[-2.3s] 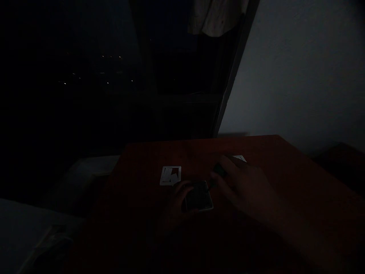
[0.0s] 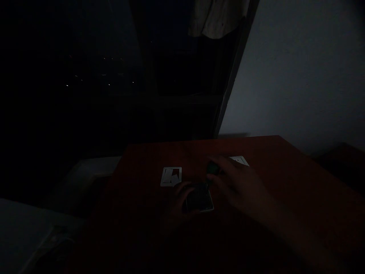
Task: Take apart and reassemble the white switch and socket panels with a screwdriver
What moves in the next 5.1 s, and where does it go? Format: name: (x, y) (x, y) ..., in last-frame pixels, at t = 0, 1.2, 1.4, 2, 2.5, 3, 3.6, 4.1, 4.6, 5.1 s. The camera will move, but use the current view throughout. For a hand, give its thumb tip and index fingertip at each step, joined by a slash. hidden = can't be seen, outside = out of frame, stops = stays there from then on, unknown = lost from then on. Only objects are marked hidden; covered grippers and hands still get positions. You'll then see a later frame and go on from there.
green-handled screwdriver: (212, 172) (213, 171) (214, 172) (216, 171) (217, 171) (215, 171) (217, 171) (213, 171) (231, 176) (223, 194)
left hand: (196, 210)/(196, 189) (196, 211)/(196, 189) (196, 211)/(197, 189) (196, 211)/(196, 190) (196, 211)/(196, 189) (195, 211)/(196, 189) (195, 211)/(196, 189) (196, 210)/(196, 189) (166, 196)/(165, 184) (145, 197)/(149, 198)
right hand: (213, 175)/(206, 158) (209, 174)/(209, 158) (216, 174)/(208, 156) (215, 172)/(209, 157) (216, 171)/(211, 156) (216, 172)/(209, 159) (210, 168)/(219, 167) (209, 172)/(213, 168) (240, 171)/(243, 169) (240, 194)/(235, 194)

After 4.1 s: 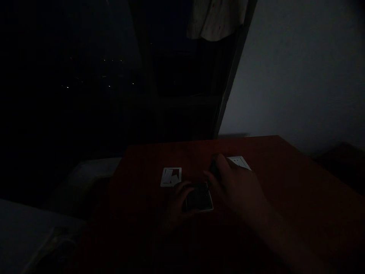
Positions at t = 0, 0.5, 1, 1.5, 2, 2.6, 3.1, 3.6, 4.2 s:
green-handled screwdriver: (213, 170) (230, 176) (223, 194) (223, 196) (222, 196) (222, 197) (222, 196) (222, 196) (223, 193)
left hand: (196, 210)/(196, 188) (166, 195)/(165, 184) (146, 197)/(150, 198) (180, 196)/(185, 196) (186, 194)/(189, 195) (187, 195)/(191, 195) (187, 196)/(193, 197) (187, 196)/(193, 197) (184, 198)/(186, 190)
right hand: (208, 172)/(213, 168) (239, 171)/(242, 168) (239, 194)/(235, 194) (237, 198)/(234, 196) (237, 198)/(234, 198) (238, 198)/(234, 198) (238, 197)/(234, 197) (238, 197)/(233, 197) (239, 192)/(236, 194)

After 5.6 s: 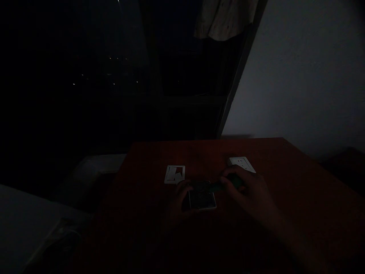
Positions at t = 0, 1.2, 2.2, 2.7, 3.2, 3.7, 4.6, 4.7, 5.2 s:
green-handled screwdriver: (225, 183) (199, 173) (198, 173) (198, 171) (198, 170) (197, 169) (193, 169) stops
right hand: (223, 179)/(222, 178) (195, 172)/(195, 165) (195, 174)/(190, 164) (194, 168)/(192, 160) (190, 171)/(195, 163) (192, 171)/(190, 154) (192, 171)/(183, 151) (192, 171)/(182, 153) (191, 173)/(185, 155)

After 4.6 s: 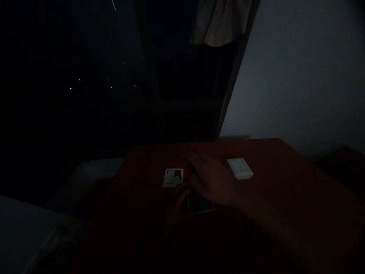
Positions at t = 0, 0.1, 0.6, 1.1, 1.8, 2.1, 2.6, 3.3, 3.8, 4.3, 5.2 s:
right hand: (190, 174)/(180, 155) (190, 174)/(180, 156) (189, 176)/(183, 158) (191, 170)/(188, 158) (195, 173)/(185, 155) (192, 172)/(189, 158) (194, 173)/(185, 153) (189, 174)/(185, 156) (190, 173)/(189, 158) (193, 173)/(189, 158) (185, 178)/(190, 169)

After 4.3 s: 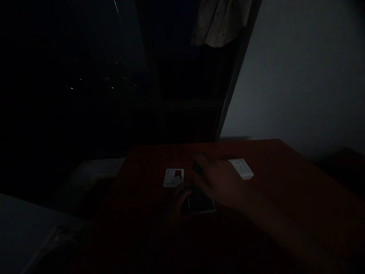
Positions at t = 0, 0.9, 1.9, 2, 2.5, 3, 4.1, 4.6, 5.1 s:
green-handled screwdriver: (196, 172) (194, 176) (204, 172) (213, 172) (222, 191) (219, 191) (223, 192) (224, 191) (215, 190)
white switch rocker: (177, 181) (177, 181) (177, 181) (177, 181) (179, 181) (180, 182) (207, 194) stops
left hand: (196, 211)/(195, 191) (196, 212)/(194, 190) (197, 212)/(195, 191) (197, 213)/(194, 192) (178, 188)/(179, 176) (180, 190)/(181, 175) (210, 212)/(209, 184) (199, 196)/(200, 183) (201, 198)/(201, 185)
right hand: (194, 174)/(190, 158) (186, 178)/(190, 169) (197, 171)/(204, 168) (211, 163)/(216, 165) (228, 189)/(219, 187) (222, 192)/(216, 192) (221, 195)/(221, 200) (216, 192)/(216, 197) (207, 192)/(208, 193)

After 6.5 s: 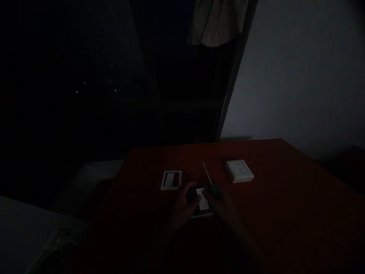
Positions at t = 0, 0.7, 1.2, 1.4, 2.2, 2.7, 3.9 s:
white switch rocker: (169, 180) (169, 180) (170, 179) (172, 179) (193, 197) (194, 196) (193, 200)
left hand: (198, 196)/(198, 184) (199, 197)/(199, 184) (170, 180)/(167, 172) (175, 183)/(172, 175) (194, 203)/(192, 189) (195, 200)/(195, 183) (189, 197)/(189, 185)

